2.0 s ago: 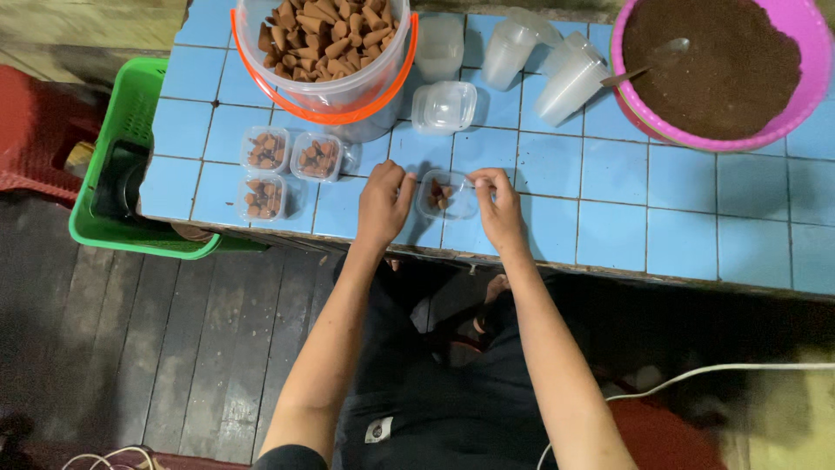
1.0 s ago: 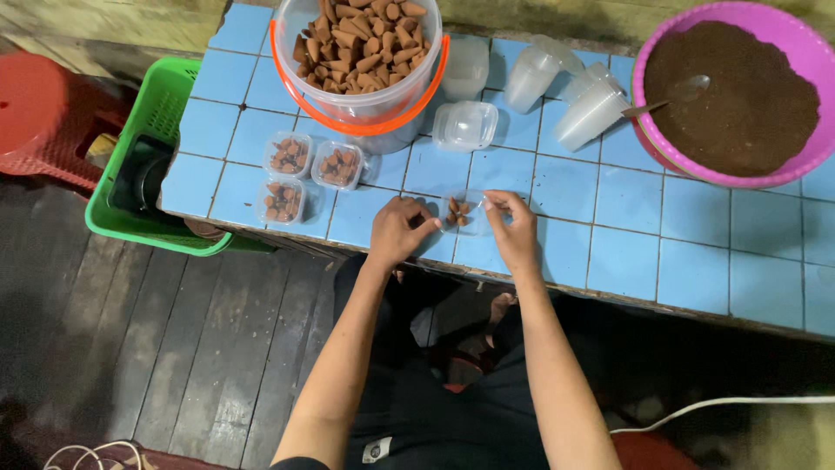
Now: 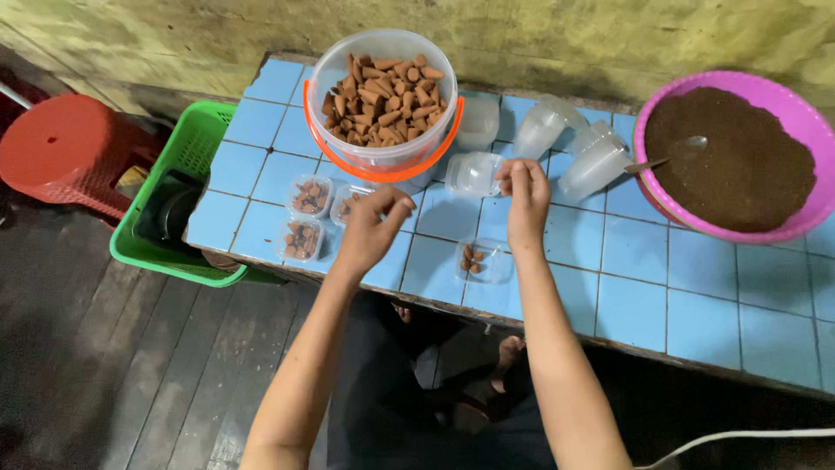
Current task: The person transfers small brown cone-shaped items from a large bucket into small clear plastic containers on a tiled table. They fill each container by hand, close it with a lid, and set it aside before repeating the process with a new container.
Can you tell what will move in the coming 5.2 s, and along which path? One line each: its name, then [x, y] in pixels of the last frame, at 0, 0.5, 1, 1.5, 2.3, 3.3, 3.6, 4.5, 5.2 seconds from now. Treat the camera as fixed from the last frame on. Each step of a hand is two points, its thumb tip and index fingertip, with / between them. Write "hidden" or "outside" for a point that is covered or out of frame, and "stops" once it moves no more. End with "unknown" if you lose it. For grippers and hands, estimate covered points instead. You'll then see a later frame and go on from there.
small brown cone: hidden hidden hidden hidden hidden hidden hidden [501, 181] [494, 268]
small brown cone: hidden hidden hidden hidden hidden hidden hidden [398, 163] [465, 268]
left hand: [411, 199]/[412, 211] [376, 129]/[367, 132] [368, 135]/[368, 139] [365, 135]/[363, 134] [354, 133]/[357, 131] [357, 132]/[363, 130] [370, 129]/[365, 128] [388, 146]/[390, 157] [459, 262]/[459, 260]
right hand: [519, 163]/[506, 168] [437, 107]/[407, 98] [424, 115]/[429, 121] [424, 125]/[417, 126] [429, 120]/[419, 127] [421, 127]/[398, 122] [414, 129]/[403, 118] [505, 174]/[506, 160] [496, 268]/[491, 253]

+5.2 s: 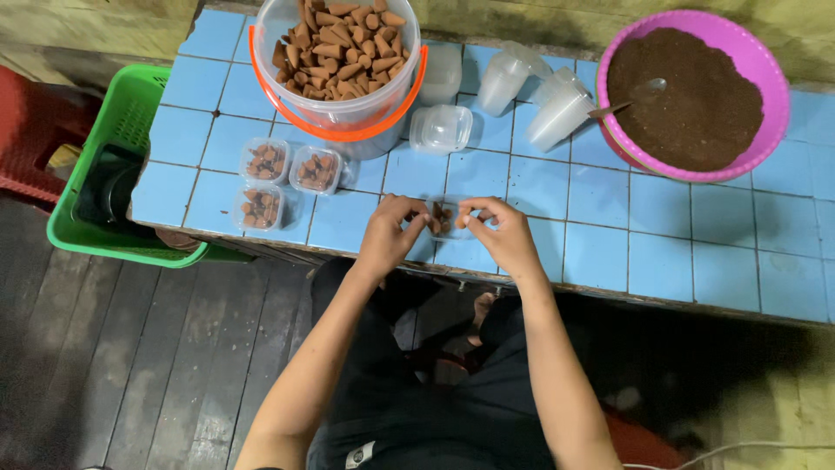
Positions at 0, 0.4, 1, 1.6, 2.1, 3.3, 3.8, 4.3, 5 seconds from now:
small brown cone: [462, 221] [458, 228] [447, 229] [439, 231] [439, 234] [446, 238] stops
left hand: [426, 217]/[427, 216] [439, 228]/[435, 227] [443, 230]/[437, 226] [426, 213]/[417, 222] [426, 214]/[418, 222] [426, 214]/[417, 223] [427, 214]/[417, 223] [424, 213]/[416, 225] [411, 211]/[403, 226]
right hand: [464, 220]/[459, 206] [466, 228]/[456, 218] [459, 228]/[450, 223] [452, 233]/[448, 231] [446, 233]/[443, 234] [461, 222]/[453, 214] [442, 223]/[453, 193] [469, 213]/[462, 192] [485, 212]/[485, 215]

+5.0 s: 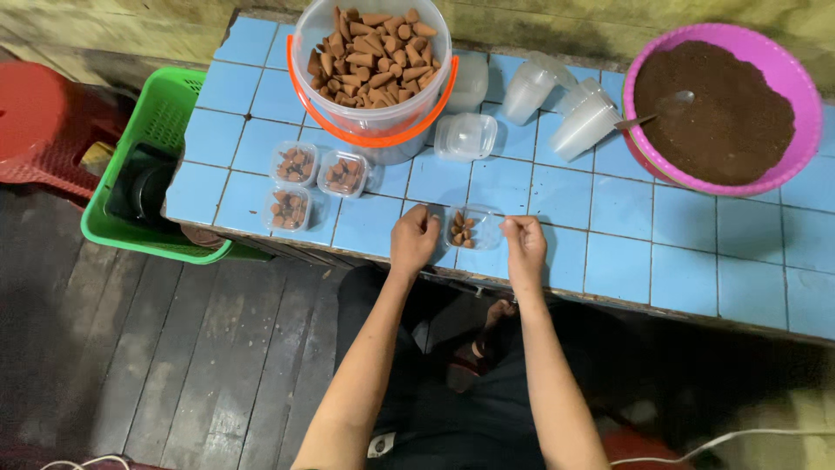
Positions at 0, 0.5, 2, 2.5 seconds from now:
left hand: [434, 216]/[426, 231] [434, 217]/[426, 232] [371, 91]/[361, 88] [369, 100]/[363, 99]
right hand: [508, 220]/[507, 222] [522, 222]/[506, 226] [450, 50]/[435, 40] [416, 66]/[407, 63]

